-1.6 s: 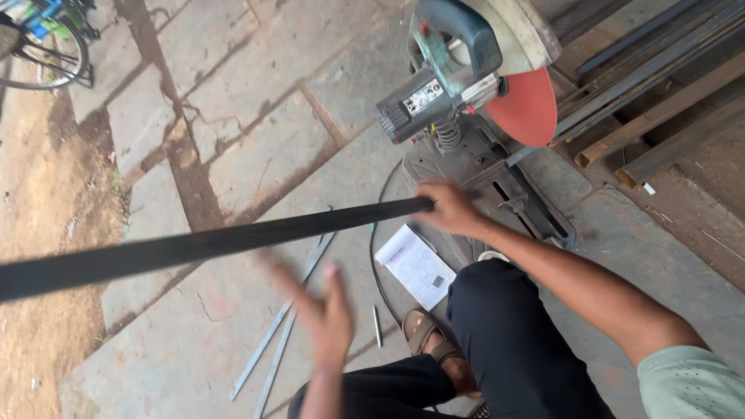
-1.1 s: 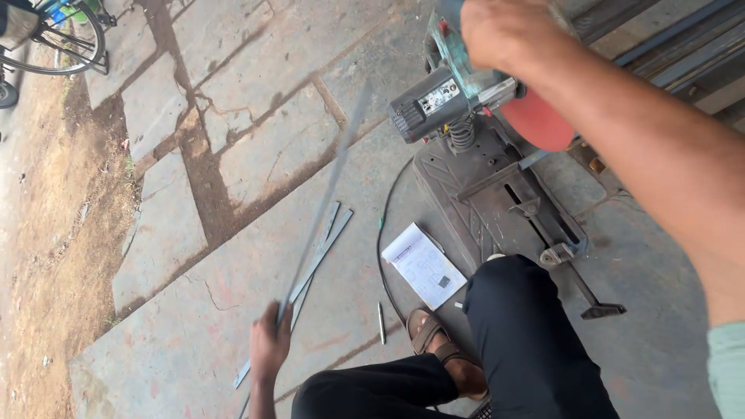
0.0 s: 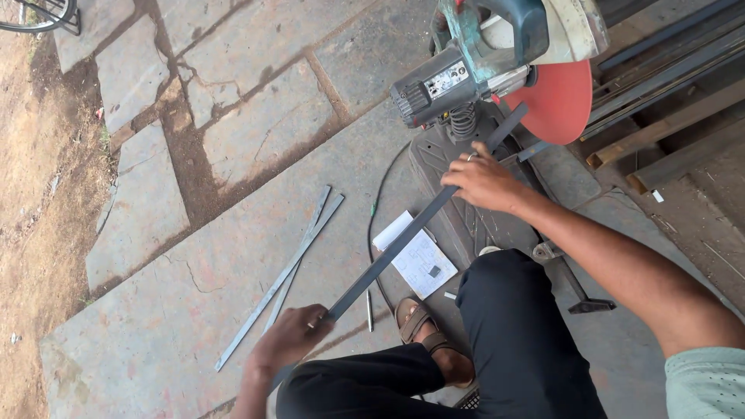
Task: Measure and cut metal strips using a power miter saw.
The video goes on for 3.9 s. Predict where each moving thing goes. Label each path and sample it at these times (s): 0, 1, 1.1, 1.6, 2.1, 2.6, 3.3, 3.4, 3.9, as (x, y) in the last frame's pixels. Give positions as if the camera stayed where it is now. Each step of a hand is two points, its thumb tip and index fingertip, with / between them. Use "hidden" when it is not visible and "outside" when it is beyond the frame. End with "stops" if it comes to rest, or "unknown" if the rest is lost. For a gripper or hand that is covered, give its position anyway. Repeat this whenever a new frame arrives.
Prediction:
dark flat metal strip: (390, 254) (382, 262) (380, 263) (355, 271) (371, 260) (415, 306) (447, 356) (453, 361) (382, 378)
blue-grey flat metal strip: (594, 116) (594, 116) (594, 116) (594, 116) (594, 116) (571, 159) (558, 182) (558, 191) (529, 191)
left hand: (336, 317)/(326, 316) (332, 329)/(328, 312) (331, 334)/(327, 310) (313, 324)/(299, 308) (295, 309)/(297, 304) (365, 335)/(356, 333) (359, 383)/(353, 377) (358, 380)/(353, 375) (340, 397)/(334, 396)
right hand: (454, 200)/(445, 188) (453, 190)/(454, 181) (454, 185)/(453, 178) (450, 186)/(452, 178) (454, 192)/(472, 186) (512, 283)/(516, 266) (588, 183)/(585, 182) (583, 187)/(583, 188) (491, 252)/(494, 265)

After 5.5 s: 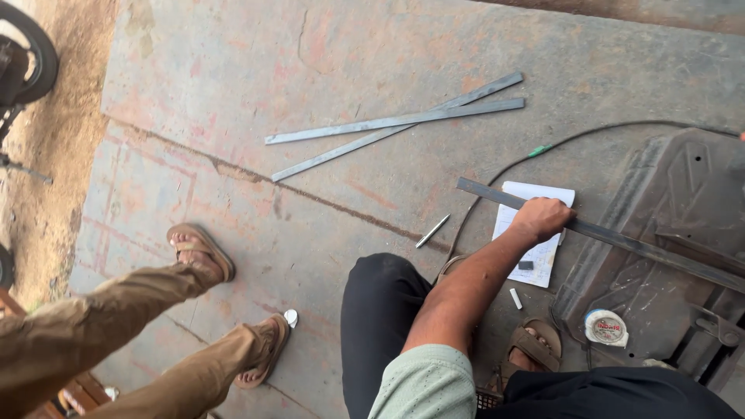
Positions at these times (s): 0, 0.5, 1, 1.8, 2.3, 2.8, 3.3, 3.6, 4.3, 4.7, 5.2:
dark flat metal strip: (605, 235) (600, 234) (615, 255) (599, 254) (541, 224) (521, 222) (523, 217) (527, 213) (521, 212) (528, 214) (532, 213)
blue-grey flat metal strip: (608, 237) (599, 237) (617, 257) (626, 258) (569, 223) (544, 218) (539, 208) (543, 204) (537, 202) (549, 204) (557, 204)
left hand: (563, 219)/(567, 219) (567, 220)/(566, 223) (566, 237)/(570, 235) (565, 248)/(551, 239) (504, 207)/(491, 196) (504, 218)/(491, 206) (511, 216)/(495, 206) (516, 213)/(500, 203) (512, 213)/(497, 202) (517, 214)/(500, 202) (519, 212)/(501, 200)

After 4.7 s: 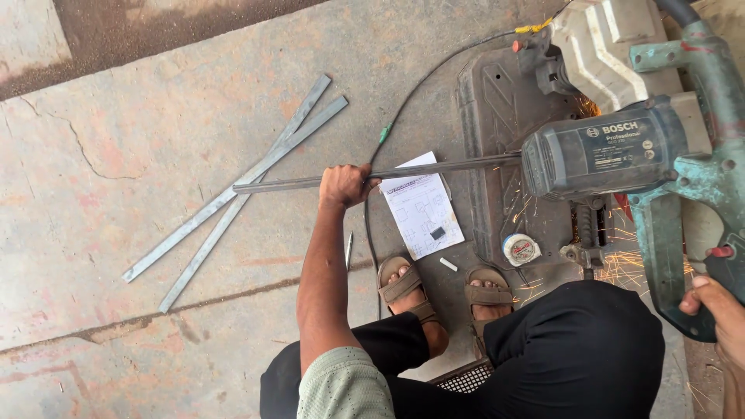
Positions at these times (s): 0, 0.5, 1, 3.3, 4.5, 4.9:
dark flat metal strip: (390, 173) (392, 171) (391, 169) (377, 197) (461, 215) (448, 217)
blue-grey flat metal strip: (390, 171) (403, 166) (403, 162) outside hidden hidden
Bosch chop saw with red disc: (663, 151) (654, 151) (649, 149) outside stops
left hand: (381, 181)/(362, 178) (381, 178)/(362, 176) (381, 177)/(361, 176) (350, 213)/(341, 205) (367, 294)/(372, 272) (345, 304)/(346, 276)
right hand: (701, 281)/(690, 305) (686, 277)/(676, 291) (681, 276)/(673, 285) (542, 199)/(543, 142) (521, 174)/(523, 168) (519, 157)/(534, 152)

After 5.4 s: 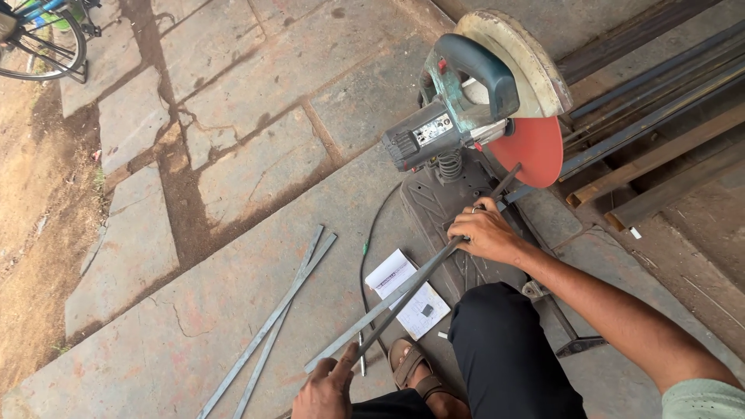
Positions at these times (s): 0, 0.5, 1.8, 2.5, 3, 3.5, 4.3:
dark flat metal strip: (413, 289) (317, 300) (390, 285) (394, 286) (402, 283) (392, 286) (384, 280)
left hand: (350, 378)/(356, 347) (305, 320)/(325, 295) (340, 367)/(337, 366) (327, 371)/(323, 371) (338, 375)/(329, 370) (325, 385)/(314, 363) (293, 360)/(297, 351)
right hand: (456, 248)/(457, 240) (452, 229)/(470, 227) (434, 139)/(418, 111) (454, 232)/(454, 226) (460, 228)/(460, 220) (457, 224)/(453, 218) (445, 216)/(458, 213)

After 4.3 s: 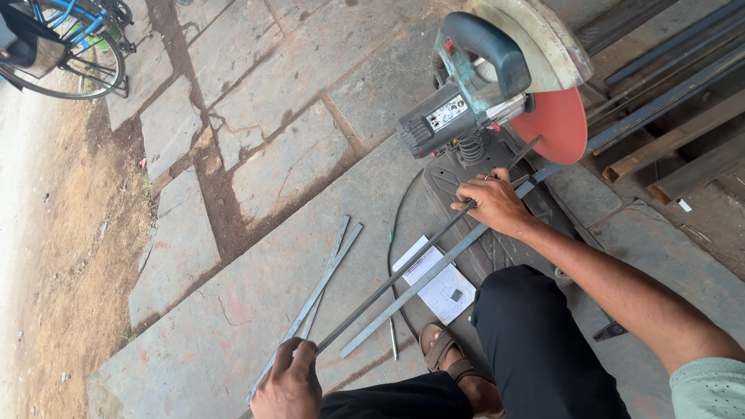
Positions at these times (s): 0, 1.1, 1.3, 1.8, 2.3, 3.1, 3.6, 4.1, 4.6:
dark flat metal strip: (398, 275) (337, 337) (345, 320) (330, 328) (330, 328) (330, 328) (334, 334) (339, 334) (341, 343)
blue-grey flat metal strip: (440, 265) (440, 265) (440, 265) (442, 258) (375, 274) (316, 312) (328, 315) (338, 323) (346, 341)
left hand: (306, 357)/(310, 349) (302, 407)/(286, 396) (309, 354)/(295, 338) (437, 311)/(429, 284) (389, 314)/(384, 309) (356, 323)/(343, 309) (360, 329)/(348, 328) (375, 334)/(365, 330) (519, 361)/(511, 354)
right hand: (455, 208)/(468, 204) (569, 268)/(565, 255) (605, 281)/(596, 267) (592, 236)/(595, 235) (593, 262)/(598, 260) (633, 295)/(640, 295) (640, 299)/(648, 300) (628, 292)/(636, 286) (555, 335)/(553, 302)

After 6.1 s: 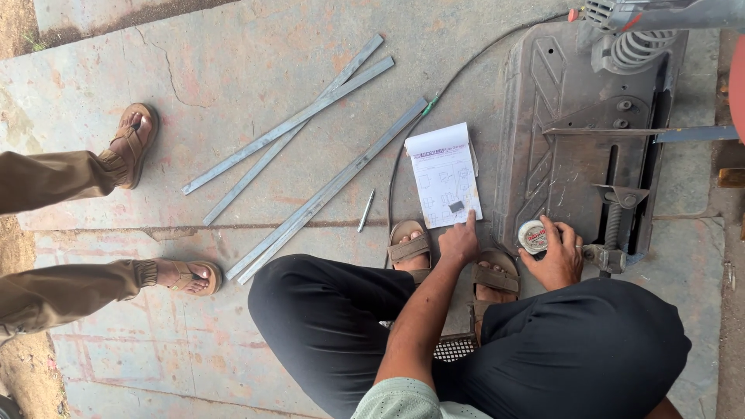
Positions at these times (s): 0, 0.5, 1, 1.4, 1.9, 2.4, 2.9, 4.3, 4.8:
long flat steel stock bar: (696, 134) (696, 134) (696, 134) (715, 223) (599, 186) (517, 174) (517, 174) (507, 181) (529, 191)
round white and blue tape measure: (534, 236) (533, 236) (549, 260) (549, 260) (540, 262) (534, 253) (529, 222) (625, 187) (628, 194)
left hand: (474, 242)/(470, 209) (478, 250)/(471, 218) (467, 259)/(458, 226) (476, 183)/(477, 170) (506, 203)/(508, 193) (442, 195)/(435, 185) (526, 211)/(525, 201) (368, 172)/(349, 172) (477, 189)/(477, 192)
right hand: (523, 252)/(543, 218) (520, 252)/(540, 218) (703, 176)/(699, 173) outside/(744, 216) (487, 265)/(474, 235) (518, 268)/(534, 229) (533, 219)/(529, 178) (600, 187)/(619, 183) (597, 192)/(612, 187)

